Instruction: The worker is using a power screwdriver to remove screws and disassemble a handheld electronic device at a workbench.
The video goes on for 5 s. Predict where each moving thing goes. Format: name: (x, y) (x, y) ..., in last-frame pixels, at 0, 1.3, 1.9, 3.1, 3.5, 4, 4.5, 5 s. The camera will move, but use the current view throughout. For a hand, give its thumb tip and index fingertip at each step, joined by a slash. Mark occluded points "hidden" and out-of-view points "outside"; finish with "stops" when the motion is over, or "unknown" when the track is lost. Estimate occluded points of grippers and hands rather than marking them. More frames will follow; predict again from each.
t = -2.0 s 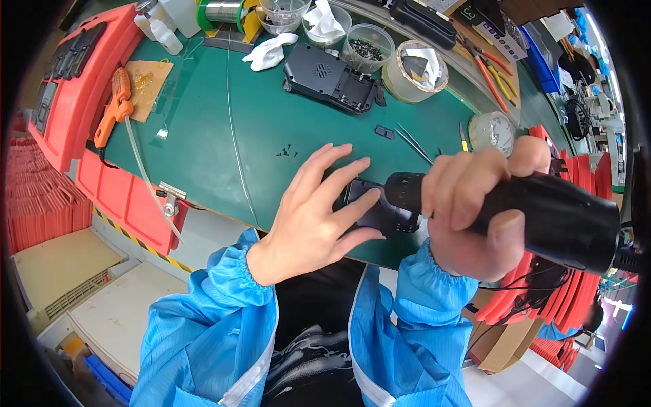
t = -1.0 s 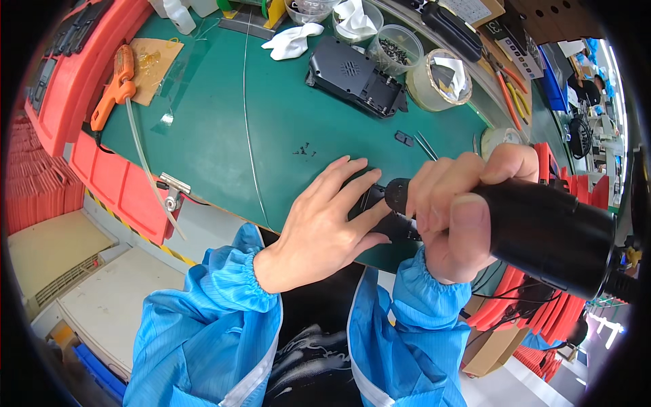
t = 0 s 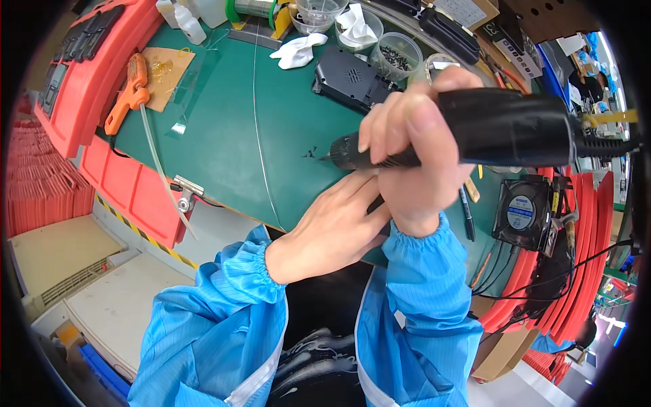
black electric screwdriver: (456, 130) (505, 251) (491, 283) (470, 282) (474, 273) (514, 273) (445, 107) (480, 137)
left hand: (375, 238)/(396, 200) (372, 213)/(370, 202) (369, 235)/(401, 192) (367, 234)/(400, 193) (371, 235)/(399, 194) (377, 239)/(403, 196) (367, 230)/(388, 204) (374, 233)/(390, 203)
right hand: (425, 97)/(427, 61) (530, 299)/(555, 227) (475, 313)/(521, 249) (431, 304)/(491, 246) (432, 270)/(482, 231) (535, 303)/(558, 230) (393, 74)/(412, 40) (462, 96)/(468, 52)

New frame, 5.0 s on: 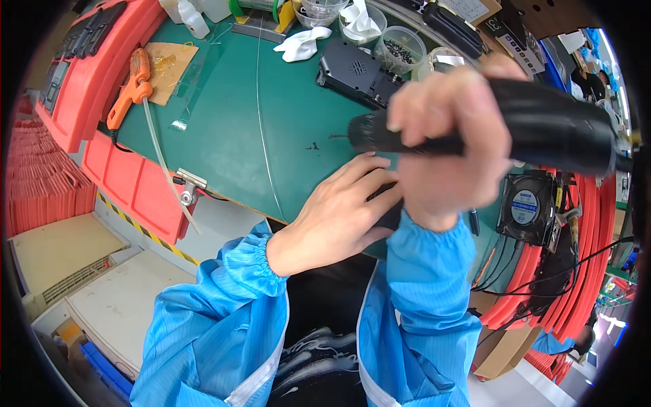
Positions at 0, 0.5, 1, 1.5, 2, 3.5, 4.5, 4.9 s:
black electric screwdriver: (488, 126) (520, 252) (518, 252) (535, 236) (531, 217) (443, 82) (520, 207) (520, 234)
left hand: (380, 226)/(396, 196) (386, 215)/(387, 196) (381, 214)/(384, 206) (387, 231)/(404, 181) (386, 231)/(403, 185) (373, 226)/(394, 189) (387, 218)/(392, 189) (376, 199)/(378, 181)
right hand: (471, 85)/(475, 44) (544, 290)/(566, 230) (530, 297)/(557, 229) (543, 239)/(558, 201) (524, 196)/(537, 165) (388, 56)/(405, 27) (565, 210)/(569, 162) (554, 264)/(564, 213)

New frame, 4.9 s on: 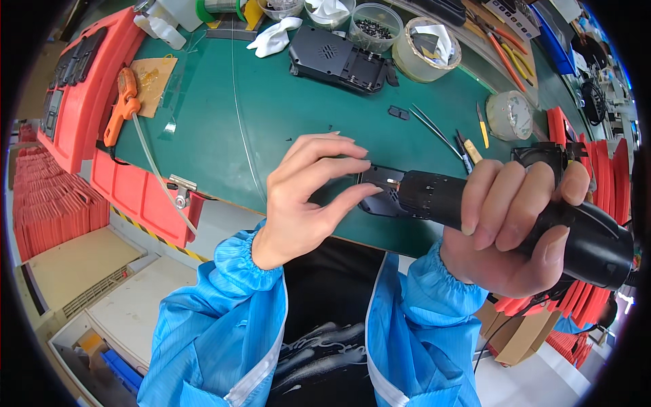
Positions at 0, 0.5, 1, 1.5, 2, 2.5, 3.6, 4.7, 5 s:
black electric screwdriver: (517, 218) (510, 223) (512, 262) (502, 271) (495, 271) (514, 261) (506, 217) stops
left hand: (363, 187)/(361, 167) (362, 190)/(361, 181) (379, 220)/(395, 169) (378, 221)/(394, 171) (381, 222)/(398, 171) (381, 222)/(399, 171) (367, 192)/(365, 171) (360, 192)/(364, 184) (360, 191)/(362, 183)
right hand: (561, 255)/(572, 188) (549, 258)/(565, 188) (522, 295)/(558, 230) (488, 279)/(530, 234) (467, 262)/(514, 227) (517, 283)/(550, 211) (560, 253)/(572, 184) (543, 254)/(562, 176) (547, 247)/(561, 179)

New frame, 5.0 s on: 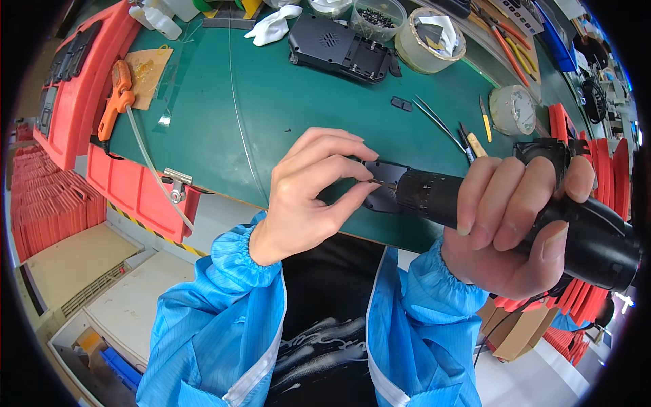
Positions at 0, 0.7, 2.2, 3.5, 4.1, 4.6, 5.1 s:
black electric screwdriver: (519, 218) (521, 219) (545, 214) (553, 207) (396, 49) (527, 176) (508, 209)
right hand: (560, 246)/(574, 178) (555, 255)/(575, 181) (555, 200)/(564, 160) (578, 192)/(584, 143) (423, 31)/outside (606, 195)/(601, 132) (568, 258)/(578, 182)

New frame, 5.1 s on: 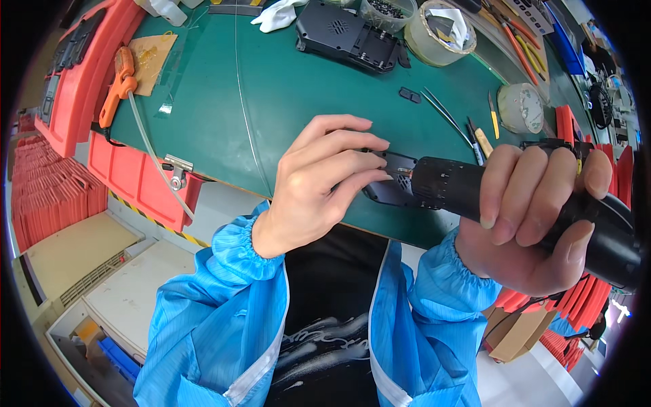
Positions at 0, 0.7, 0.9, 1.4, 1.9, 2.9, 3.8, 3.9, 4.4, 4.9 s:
black electric screwdriver: (529, 208) (528, 210) (533, 225) (551, 262) (548, 252) (582, 173) (553, 54) stops
left hand: (373, 176)/(378, 162) (376, 184)/(379, 168) (382, 197)/(396, 153) (379, 211)/(407, 157) (376, 209)/(405, 157) (379, 212)/(410, 161) (411, 227)/(386, 158) (415, 224)/(388, 157) (369, 173)/(373, 123) (392, 166)/(367, 105)
right hand: (581, 262)/(595, 185) (567, 262)/(585, 183) (559, 273)/(582, 203) (560, 279)/(584, 240) (544, 252)/(567, 218) (595, 160)/(606, 129) (417, 218)/(452, 174) (421, 216)/(456, 179) (421, 228)/(456, 201) (424, 219)/(455, 206)

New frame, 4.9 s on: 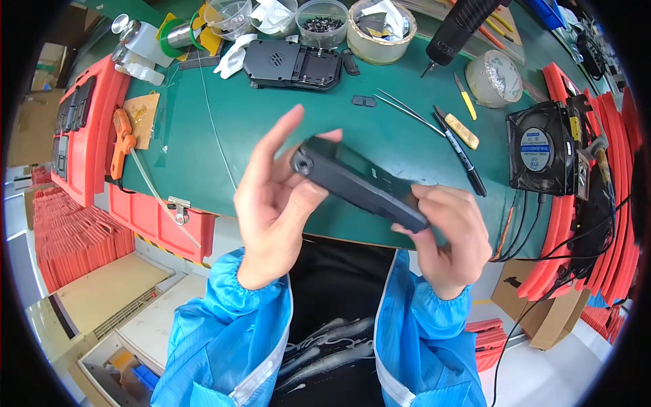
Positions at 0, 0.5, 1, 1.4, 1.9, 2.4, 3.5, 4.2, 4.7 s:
black handheld device with screen: (361, 184) (327, 155) (344, 178) (579, 92) hidden hidden hidden hidden hidden
black handheld device with screen: hidden hidden hidden hidden hidden hidden (89, 96) (241, 166) (335, 174)
left hand: (328, 177)/(313, 124) (321, 169)/(323, 131) (337, 205)/(336, 140) (352, 197)/(370, 176) (365, 209)/(380, 195) (339, 226)/(355, 210) (98, 101)/(86, 114) (200, 149)/(183, 115) (355, 207)/(326, 132)
right hand: (397, 220)/(420, 202) (363, 235)/(384, 219) (376, 235)/(400, 207) (593, 124)/(600, 128) (578, 31)/(582, 39) (557, 202)/(546, 216) (424, 195)/(441, 203) (386, 205)/(387, 200) (359, 231)/(370, 209)

